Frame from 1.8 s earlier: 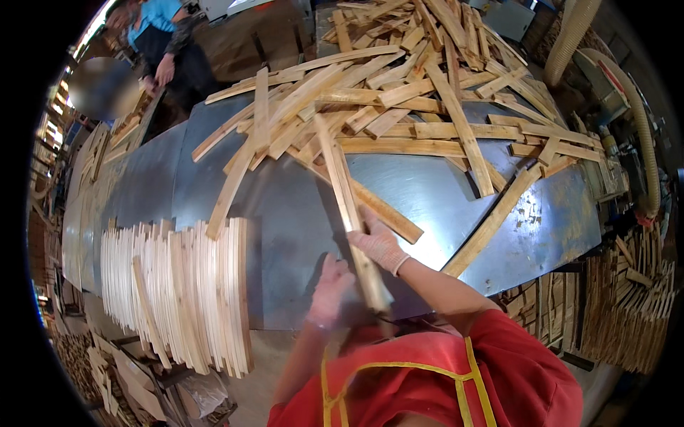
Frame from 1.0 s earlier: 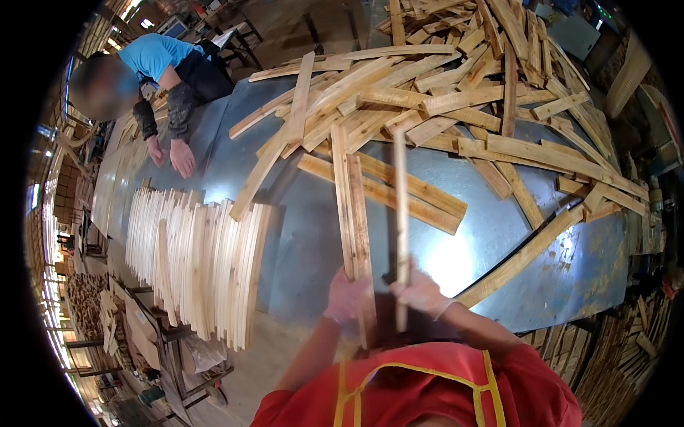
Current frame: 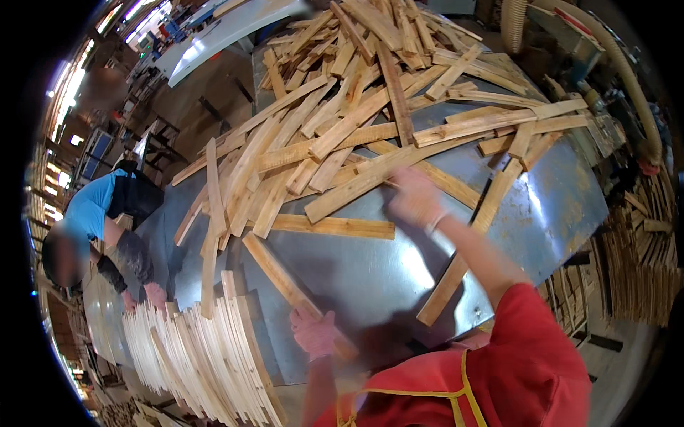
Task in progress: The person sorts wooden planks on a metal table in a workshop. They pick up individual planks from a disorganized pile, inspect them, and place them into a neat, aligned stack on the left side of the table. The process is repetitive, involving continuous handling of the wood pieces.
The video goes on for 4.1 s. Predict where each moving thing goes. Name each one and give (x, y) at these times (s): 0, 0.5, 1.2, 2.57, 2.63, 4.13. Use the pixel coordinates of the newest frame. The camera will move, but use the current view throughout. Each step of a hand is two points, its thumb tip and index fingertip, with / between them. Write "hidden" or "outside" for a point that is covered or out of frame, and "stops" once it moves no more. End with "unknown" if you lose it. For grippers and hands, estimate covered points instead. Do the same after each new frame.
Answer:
golden wooden plank: (298, 297) (294, 289) (278, 346) hidden hidden hidden
knotty wooden plank: (476, 125) (393, 170) (315, 303) hidden hidden hidden
tan wooden plank: (476, 235) (476, 235) (476, 235) (476, 235) (476, 235) (456, 252)
tan wooden plank: hidden hidden hidden (442, 193) (446, 192) (518, 182)
left hand: (332, 315)/(298, 306) (324, 314)/(302, 305) (312, 358)/(298, 343) (317, 246)/(294, 223) (324, 252)/(300, 230) (420, 316)/(409, 290)
right hand: (391, 194)/(396, 182) (407, 171)/(386, 147) (319, 308)/(322, 272) (428, 175)/(437, 153) (430, 184)/(438, 159) (505, 201)/(508, 190)

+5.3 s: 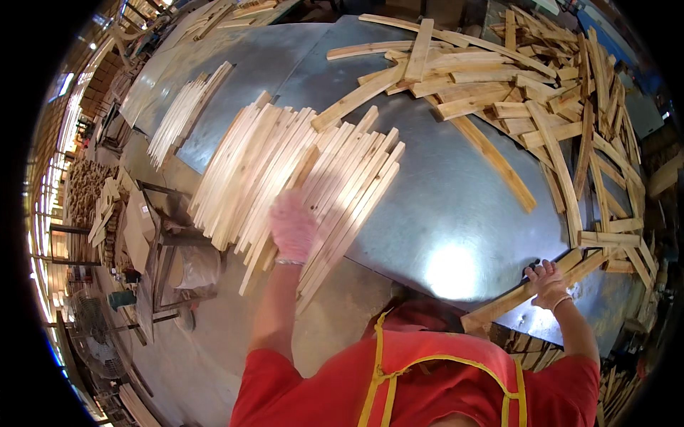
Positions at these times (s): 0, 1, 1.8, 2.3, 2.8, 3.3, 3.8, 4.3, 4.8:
yellowish wooden plank: (524, 291) (461, 203) (381, 218) (381, 218) hidden hidden hidden hidden hidden
golden wooden plank: (494, 160) hidden (504, 243) (446, 236) (396, 212) hidden hidden hidden hidden
pale wooden plank: hidden hidden (547, 164) (519, 192) (377, 204) hidden hidden hidden hidden
golden wooden plank: hidden hidden (575, 202) (575, 202) (575, 202) (521, 228) (491, 241) (438, 243) hidden
pale wooden plank: hidden hidden hidden hidden (587, 270) (587, 270) (569, 257) (459, 239) hidden
tan wooden plank: hidden hidden (590, 263) (590, 263) (590, 263) (590, 263) (558, 259) (446, 227) hidden
pale wooden plank: hidden hidden hidden hidden hidden hidden (648, 246) (648, 246) (625, 213)
left hand: (311, 215)/(298, 192) (385, 249)/(373, 222) (440, 254)/(431, 219) (460, 246)/(443, 221) (395, 241)/(393, 212) (477, 266)/(479, 228) (472, 258)/(471, 237) (418, 285)/(408, 252) (389, 250)/(389, 226)
right hand: (529, 299)/(530, 273) (461, 252)/(474, 226) (499, 245)/(517, 232) (507, 217)/(517, 211) (533, 227)/(542, 220) (518, 270)/(530, 256) (553, 254)/(569, 249) (438, 246)/(444, 246) (559, 195)/(563, 183)

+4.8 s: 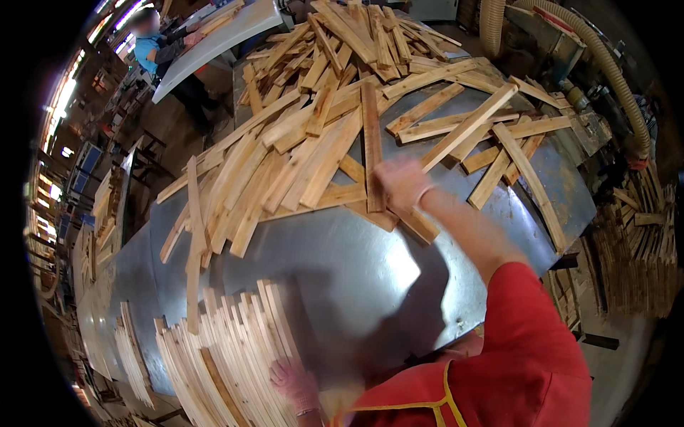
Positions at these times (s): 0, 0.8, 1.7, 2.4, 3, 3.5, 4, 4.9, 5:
pale wooden plank: (465, 130) (396, 235) (282, 370) hidden hidden hidden hidden hidden hidden
dark brown plank: (372, 146) (372, 146) (298, 351) hidden hidden hidden hidden hidden hidden
pale wooden plank: (533, 184) (533, 184) (533, 184) (491, 231) hidden hidden hidden hidden hidden
tan wooden plank: hidden hidden hidden (493, 173) (429, 153) (355, 316) (353, 306) hidden hidden
bundle of pale planks: hidden hidden hidden hidden (291, 357) (291, 357) (328, 334) (191, 262) (254, 298)
left hand: (305, 370)/(288, 357) (400, 325)/(395, 299) (327, 386)/(305, 376) (396, 318)/(380, 290) (368, 351)/(339, 340) outside (325, 400)/(315, 397) (225, 364)/(177, 338) (254, 364)/(207, 356)
right hand: (386, 198)/(382, 182) (387, 163)/(380, 141) (324, 353)/(313, 333) (497, 237)/(488, 220) (424, 179)/(410, 161) (330, 305)/(341, 302) (320, 309)/(325, 285) (250, 307)/(252, 223) (290, 325)/(281, 266)

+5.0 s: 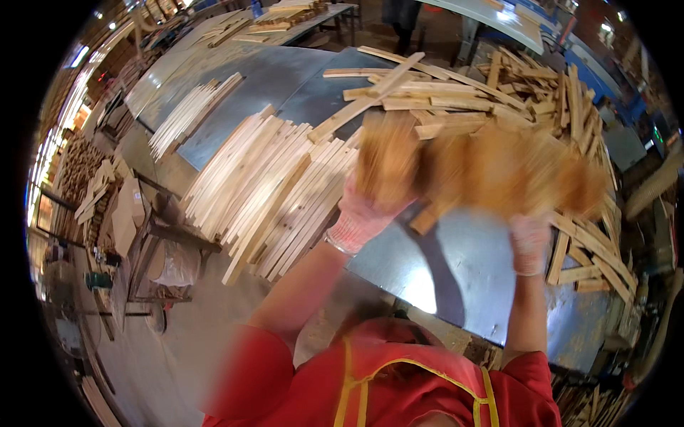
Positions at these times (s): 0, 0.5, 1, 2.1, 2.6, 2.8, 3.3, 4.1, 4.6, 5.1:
bundle of pale planks: (476, 165) (374, 230) (375, 230) (286, 168) (272, 178) (272, 178) (272, 178) hidden hidden hidden
golden wooden plank: hidden hidden hidden (382, 136) (377, 158) (362, 175) (293, 189) (251, 164) (247, 160) (247, 160)
yellowish wooden plank: hidden hidden hidden hidden hidden hidden hidden (440, 136) (386, 167) (352, 168)
orange-brown plank: hidden hidden hidden hidden hidden hidden (480, 231) (480, 231) (480, 231) (438, 229)
left hand: (403, 199)/(384, 154) (313, 236)/(321, 220) (338, 258)/(326, 232) (270, 208)/(267, 179) (249, 251)/(238, 229) (238, 260)/(224, 260) (244, 238)/(253, 242) (227, 209)/(221, 195) (345, 213)/(344, 179) (317, 208)/(323, 191)
right hand: (504, 197)/(518, 169) (391, 266)/(399, 250) (388, 236)/(398, 234) (287, 182)/(299, 183) (398, 173)/(406, 162) (362, 174)/(371, 179) (295, 187)/(308, 197) (298, 165)/(310, 161) (376, 205)/(385, 193) (438, 224)/(466, 226)

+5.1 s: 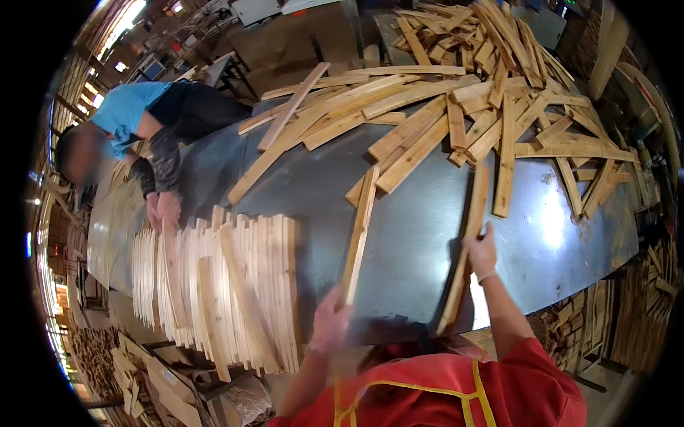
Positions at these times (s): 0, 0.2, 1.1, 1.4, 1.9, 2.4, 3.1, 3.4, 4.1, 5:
yellowish wooden plank: (357, 246) (325, 286) hidden hidden hidden hidden hidden hidden hidden hidden
orange-brown plank: (468, 246) (376, 278) hidden hidden hidden hidden hidden hidden hidden hidden
yellowish wooden plank: (411, 155) (411, 155) (411, 155) (428, 152) (414, 216) (306, 305) hidden hidden hidden hidden
knotty wooden plank: hidden hidden (456, 118) (457, 124) (456, 195) (388, 268) (319, 277) hidden hidden hidden
long tan plank: hidden hidden (461, 178) (461, 178) (461, 178) (461, 178) (423, 293) (400, 262) (320, 305) hidden
pair of reddish planks: hidden hidden hidden hidden hidden hidden (426, 216) (426, 216) (426, 216) (371, 285)
pair of tan planks: hidden hidden hidden hidden hidden hidden hidden (526, 217) (524, 202) (405, 290)
left hand: (353, 308)/(344, 285) (334, 345)/(330, 327) (365, 186)/(347, 158) (412, 197)/(390, 174) (390, 295)/(395, 288) (389, 316)/(385, 310) (316, 339)/(304, 326) (367, 317)/(344, 299) (417, 271)/(393, 248) (376, 351)/(369, 335)
right hand: (467, 241)/(489, 223) (373, 294)/(379, 269) (447, 142)/(454, 121) (449, 157)/(448, 138) (456, 245)/(468, 211) (415, 324)/(424, 288) (492, 306)/(491, 287) (418, 300)/(416, 290) (514, 211)/(534, 197) (394, 299)/(396, 286)

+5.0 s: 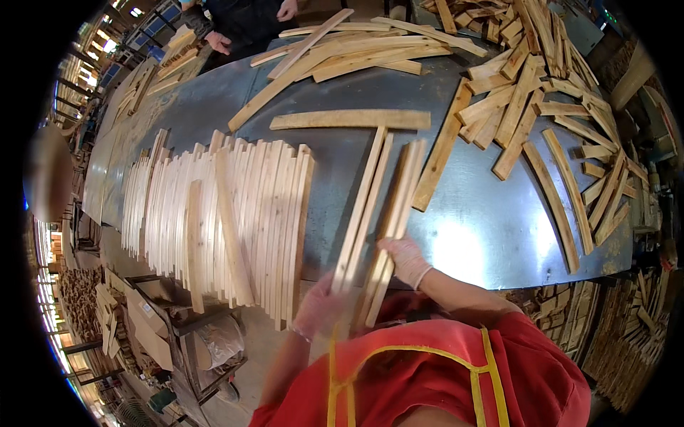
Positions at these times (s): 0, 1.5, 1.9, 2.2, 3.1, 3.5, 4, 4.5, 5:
pair of pale wooden planks: hidden (392, 189) (349, 194) (353, 202) hidden hidden hidden hidden hidden
brown wooden plank: (554, 205) (554, 205) (543, 222) (532, 186) (500, 174) (418, 203) (368, 217) (368, 217) hidden
pair of pale wooden planks: hidden (494, 114) (494, 114) (494, 114) (455, 171) (375, 213) (343, 223) (343, 223) hidden
pair of broad planks: hidden hidden hidden hidden hidden (459, 196) (459, 196) (449, 195) (389, 224)
left hand: (353, 292)/(348, 276) (373, 238)/(357, 207) (345, 241)/(336, 214) (438, 164)/(431, 133) (447, 255)/(437, 248) (369, 293)/(355, 283) (396, 264)/(382, 237) (442, 229)/(418, 211) (379, 276)/(364, 259)
right hand: (379, 241)/(384, 230) (355, 286)/(355, 255) (523, 218)/(537, 197) (529, 200)/(531, 184) (476, 209)/(471, 202) (406, 262)/(415, 243) (463, 153)/(476, 140) (455, 231)/(469, 214) (391, 261)/(405, 240)

